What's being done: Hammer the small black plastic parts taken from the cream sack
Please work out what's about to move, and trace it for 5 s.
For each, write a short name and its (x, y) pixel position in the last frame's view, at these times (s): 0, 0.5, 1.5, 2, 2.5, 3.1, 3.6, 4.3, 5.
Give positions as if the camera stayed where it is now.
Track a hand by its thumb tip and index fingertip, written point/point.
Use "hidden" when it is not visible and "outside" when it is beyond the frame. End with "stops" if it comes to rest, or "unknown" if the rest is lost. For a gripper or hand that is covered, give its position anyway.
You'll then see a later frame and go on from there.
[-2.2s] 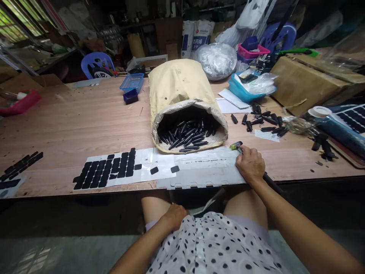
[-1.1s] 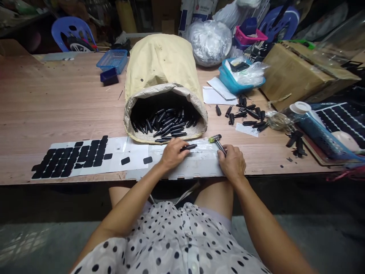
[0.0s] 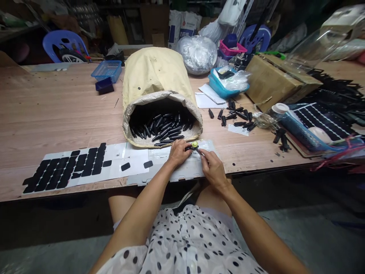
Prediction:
small yellow-faced hammer: (200, 151) (222, 138) (220, 137) (218, 136) (218, 137) (218, 136) (218, 137) (205, 148) (219, 135)
black plastic part: hidden hidden hidden hidden hidden (182, 141) (193, 146) stops
left hand: (191, 150)/(193, 147) (194, 151)/(195, 149) (170, 189)/(171, 186) (174, 186)/(176, 183) (163, 133)/(164, 134) (180, 143)/(180, 141) (189, 149)/(190, 145) stops
right hand: (204, 155)/(198, 149) (223, 141)/(222, 137) (221, 142)/(222, 137) (219, 141)/(219, 138) (219, 141)/(220, 137) (218, 141)/(219, 138) (218, 141)/(219, 137) (208, 152)/(201, 144) (220, 141)/(217, 135)

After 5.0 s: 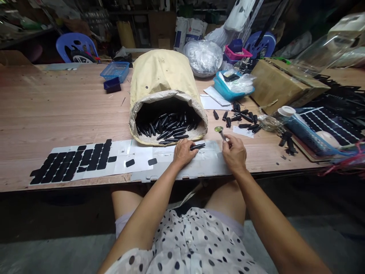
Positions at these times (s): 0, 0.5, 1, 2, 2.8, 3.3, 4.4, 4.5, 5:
small yellow-faced hammer: (223, 137) (222, 138) (221, 137) (220, 136) (221, 140) (210, 147) (217, 141) (224, 138) (219, 137)
black plastic part: (197, 146) (210, 180) hidden hidden hidden hidden hidden hidden hidden
black plastic part: hidden hidden hidden (182, 137) (195, 146) (196, 146) (197, 146) (197, 146) (203, 166)
left hand: (195, 150)/(195, 147) (201, 180)/(202, 175) unknown
right hand: (223, 143)/(220, 137) (221, 141)/(221, 136) (222, 141)/(222, 136) (220, 141)/(221, 135) (222, 146)/(218, 139) (213, 152)/(205, 144) (220, 147)/(215, 140) (225, 144)/(222, 138) (220, 142)/(219, 137)

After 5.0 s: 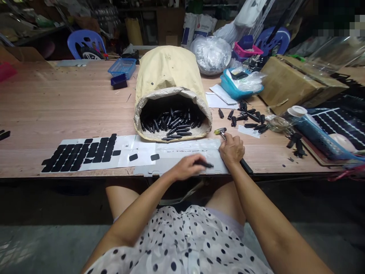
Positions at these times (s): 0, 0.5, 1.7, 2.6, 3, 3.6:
small yellow-faced hammer: (224, 136) (223, 136) (223, 136) (213, 147) (207, 148) (225, 136)
left hand: (202, 169)/(204, 165) (173, 182)/(174, 176) (189, 144)/(190, 143) (197, 147)/(198, 145) stops
right hand: (224, 141)/(223, 135) (223, 141)/(224, 135) (223, 141)/(223, 135) (216, 152)/(209, 144) (210, 153)/(203, 145) (226, 140)/(224, 134)

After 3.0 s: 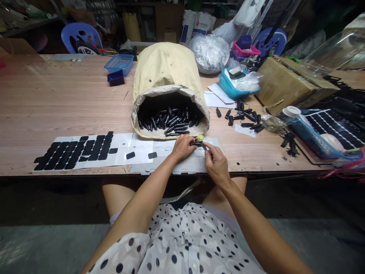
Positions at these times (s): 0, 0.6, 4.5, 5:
small yellow-faced hammer: (205, 147) (222, 135) (219, 135) (218, 135)
right hand: (207, 152)/(201, 144) (223, 139)/(222, 133) (218, 140)/(219, 133) (217, 140)/(218, 134)

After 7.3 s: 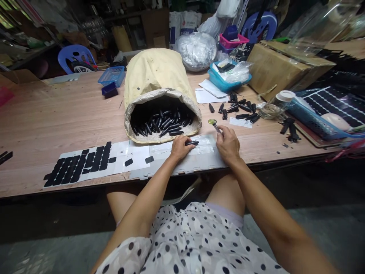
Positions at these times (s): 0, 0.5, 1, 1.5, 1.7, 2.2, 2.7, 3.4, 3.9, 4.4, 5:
small yellow-faced hammer: (218, 129) (206, 145) (209, 139) (224, 133) (224, 132) (224, 132) (222, 132) (222, 132) (205, 141) (198, 146) (224, 128)
black plastic part: (192, 142) (193, 141) (194, 142) (197, 146) (198, 200) hidden hidden hidden hidden hidden hidden
left hand: (192, 145)/(191, 143) (193, 145)/(195, 143) (194, 145)/(194, 143) (198, 152)/(197, 151) (195, 199)/(196, 193) (185, 201)/(185, 198) (173, 127)/(173, 126) (190, 145)/(191, 142) stops
right hand: (218, 135)/(215, 128) (210, 149)/(202, 141) (212, 144)/(206, 137) (225, 137)/(223, 131) (225, 137)/(224, 131) (225, 137)/(225, 131) (223, 137)/(223, 131) (224, 136)/(222, 131) (209, 146)/(202, 139) (202, 150)/(195, 143) (224, 132)/(223, 127)

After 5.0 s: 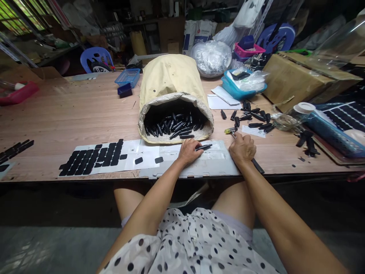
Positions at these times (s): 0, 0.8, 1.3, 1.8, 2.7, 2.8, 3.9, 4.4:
small yellow-faced hammer: (234, 135) (234, 136) (234, 136) (233, 136) (233, 136) (233, 136) (233, 138) (212, 148)
black plastic part: hidden hidden (189, 136) (192, 136) (201, 146) stops
right hand: (234, 140)/(233, 135) (234, 140)/(234, 135) (233, 140)/(234, 135) (232, 140)/(233, 135) (233, 140)/(233, 135) (233, 140)/(233, 135) (233, 144)/(229, 136) (216, 152)/(209, 145)

